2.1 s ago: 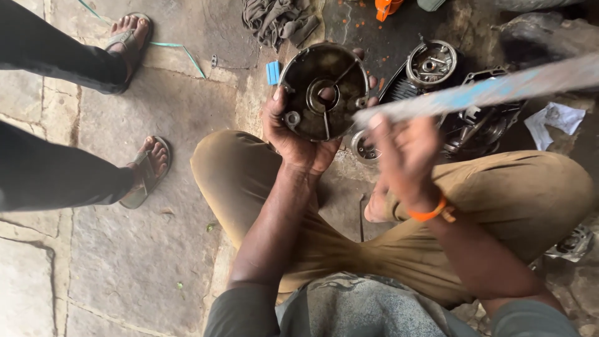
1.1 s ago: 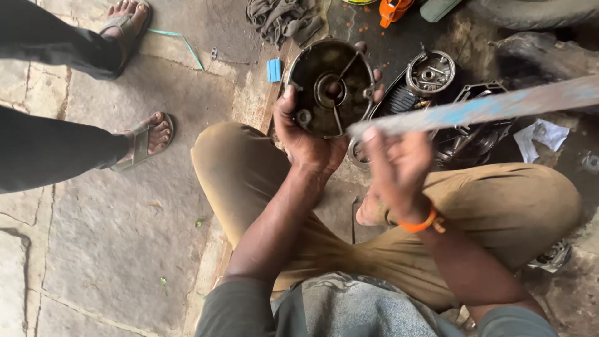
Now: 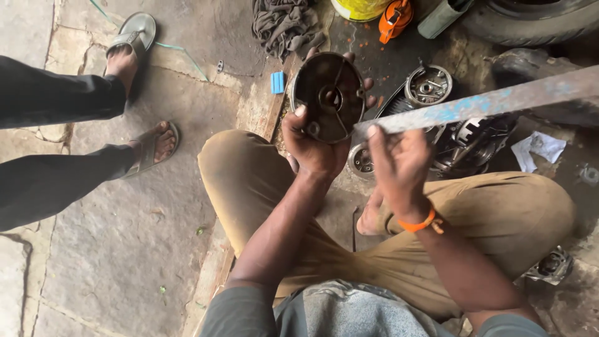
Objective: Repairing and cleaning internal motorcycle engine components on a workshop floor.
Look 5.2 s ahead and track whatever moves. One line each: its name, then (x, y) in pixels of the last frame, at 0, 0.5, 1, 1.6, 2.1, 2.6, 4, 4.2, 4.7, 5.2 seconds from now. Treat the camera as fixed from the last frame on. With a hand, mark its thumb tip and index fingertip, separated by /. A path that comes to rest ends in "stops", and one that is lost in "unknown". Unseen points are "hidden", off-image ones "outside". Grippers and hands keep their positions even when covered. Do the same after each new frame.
round metal engine cover: (328, 97) (331, 94) (337, 95) (340, 96) (344, 94) (337, 93) (350, 90) (341, 86) (333, 86) (345, 87)
long steel blade with blue paint: (479, 105) (479, 136) (490, 106) (478, 116) (472, 134) (482, 121) (526, 98) (514, 92) (462, 159) (483, 165)
left hand: (300, 110)/(316, 53) (305, 111)/(337, 67) (300, 95)/(336, 54) (298, 92)/(346, 66) (297, 88)/(332, 67) (290, 89)/(327, 69) (302, 68)/(352, 28) (283, 66)/(341, 25) (290, 79)/(330, 34) (302, 83)/(349, 41)
right hand: (367, 136)/(371, 136) (366, 133)/(367, 141) (390, 120)/(399, 119) (379, 131)/(386, 124) (373, 137)/(378, 131) (382, 134)/(382, 131) (416, 98)/(421, 83) (404, 111)/(403, 101) (368, 136)/(368, 137) (375, 131)/(376, 132)

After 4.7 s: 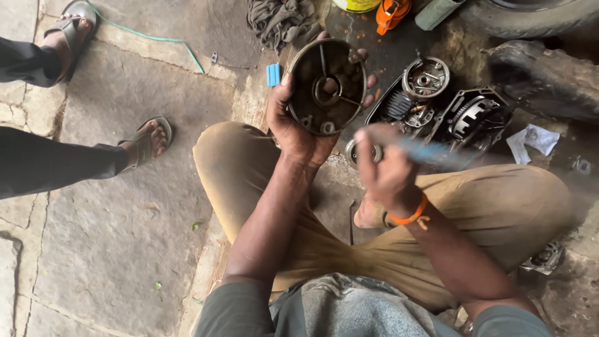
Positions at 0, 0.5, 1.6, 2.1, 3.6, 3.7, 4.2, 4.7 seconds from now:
round metal engine cover: (327, 87) (339, 88) (328, 88) (328, 89) (331, 93) stops
long steel blade with blue paint: (454, 159) (474, 165) (491, 156) (459, 210) (478, 121) (481, 111) (484, 109) (475, 117)
left hand: (284, 80)/(323, 35) (296, 84)/(342, 41) (283, 79)/(332, 38) (282, 80)/(333, 38) (288, 82)/(338, 48) (292, 84)/(337, 49) (293, 86)/(338, 65) (289, 85)/(329, 44)
right hand: (361, 137)/(362, 138) (369, 132)/(369, 132) (373, 131)/(375, 130) (372, 132)/(377, 130) (370, 130)/(370, 126) (370, 127)/(369, 127) (375, 121)/(371, 122) (381, 124)/(382, 122)

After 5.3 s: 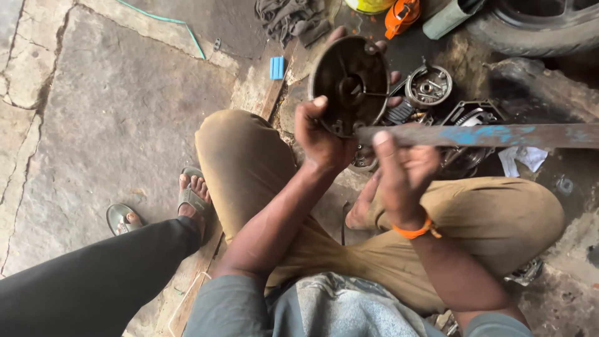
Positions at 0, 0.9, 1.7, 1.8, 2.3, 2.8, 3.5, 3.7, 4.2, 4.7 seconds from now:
round metal engine cover: (349, 87) (373, 98) (367, 115) (368, 121) (366, 128) (365, 130) (366, 127) (366, 120) (367, 112) (373, 111)
long steel blade with blue paint: (482, 135) (499, 127) (482, 147) (485, 138) (480, 118) (493, 125) (490, 120) (488, 123) (505, 114) (495, 127)
left hand: (319, 102)/(342, 36) (328, 91)/(372, 71) (338, 69)/(390, 70) (349, 75)/(395, 86) (378, 86)/(394, 95) (373, 81)/(377, 89) (376, 79)/(375, 88) (372, 77)/(376, 86) (381, 74)/(372, 79) (392, 68)/(363, 80)
right hand: (383, 138)/(381, 142) (410, 122)/(405, 126) (391, 138)/(393, 128) (393, 137)/(394, 125) (383, 139)/(392, 130) (392, 133)/(398, 126) (378, 139)/(383, 133) (396, 130)/(402, 125) (388, 137)/(394, 132) (383, 135)/(401, 120)

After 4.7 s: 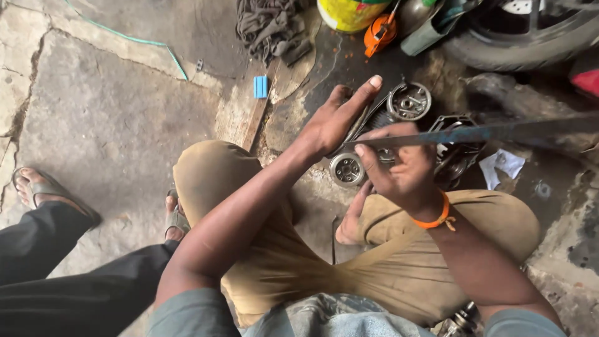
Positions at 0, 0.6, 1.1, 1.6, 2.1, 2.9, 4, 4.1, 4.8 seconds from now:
round metal engine cover: (357, 122) (352, 133) (358, 129) (354, 124) (355, 119) (351, 119) (356, 120) (355, 120) (352, 117)
long steel blade with blue paint: (473, 134) (474, 135) (467, 142) (458, 140) (436, 182) (454, 172) (452, 189) (462, 162) (439, 181)
left hand: (372, 80)/(345, 92) (374, 97)/(348, 93) (377, 91)/(344, 97) (370, 81)/(348, 90) (364, 77)/(341, 91) (357, 72)/(330, 87) (368, 80)/(335, 89) stops
right hand: (368, 144)/(384, 130) (376, 139)/(381, 130) (365, 149)/(373, 142) (361, 145)/(366, 139) (352, 147)/(357, 146) (351, 147)/(358, 145) (355, 147)/(362, 145) (360, 141)/(366, 140) (358, 144)/(364, 144)

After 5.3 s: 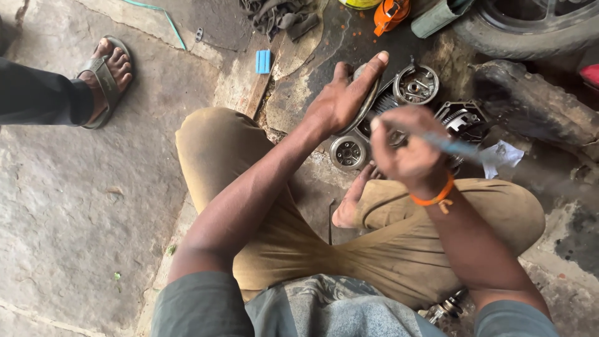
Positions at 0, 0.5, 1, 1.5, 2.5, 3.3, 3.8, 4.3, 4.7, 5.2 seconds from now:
round metal engine cover: (363, 101) (363, 102) (362, 108) (362, 111) (360, 116) (365, 112) (363, 114) (361, 116) (362, 112) (362, 95)
long steel blade with blue paint: (479, 154) (473, 170) (484, 134) (504, 102) (514, 76) (500, 94) (510, 88) (513, 79) (515, 88) (518, 87)
left hand: (379, 59)/(353, 64) (377, 59)/(344, 76) (376, 62)/(354, 75) (378, 65)/(354, 81) (383, 68)/(358, 84) (386, 69)/(358, 81) (389, 68)/(351, 72) (389, 72)/(363, 83) (387, 69)/(358, 77) (374, 62)/(352, 56)
right hand: (374, 125)/(380, 122) (364, 132)/(370, 130) (363, 134)/(369, 134) (379, 119)/(392, 116) (395, 108)/(399, 103) (385, 126)/(390, 121) (394, 114)/(401, 110) (396, 111)/(401, 103) (397, 108)/(403, 101) (396, 115)/(399, 109)

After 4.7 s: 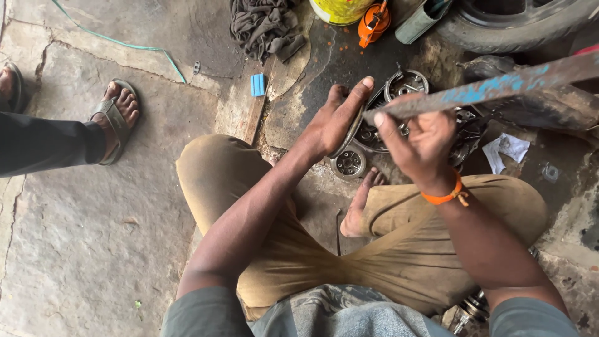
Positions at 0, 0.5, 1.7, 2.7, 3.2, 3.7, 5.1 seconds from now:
round metal engine cover: (350, 125) (347, 110) (361, 98) (361, 107) (364, 102) (367, 99) (366, 97)
long steel blade with blue paint: (485, 90) (488, 88) (531, 73) (521, 83) (504, 82) (503, 77) (528, 68)
left hand: (366, 84)/(344, 94) (353, 79)/(335, 75) (366, 108)/(363, 95) (369, 109)/(367, 96) (363, 114)/(365, 93) (368, 112)/(368, 94) (362, 118)/(369, 93)
right hand: (378, 119)/(383, 112) (378, 125)/(381, 119) (427, 81)/(425, 81) (405, 89)/(405, 89) (387, 105)/(386, 103) (386, 106)/(386, 109) (388, 105)/(393, 103)

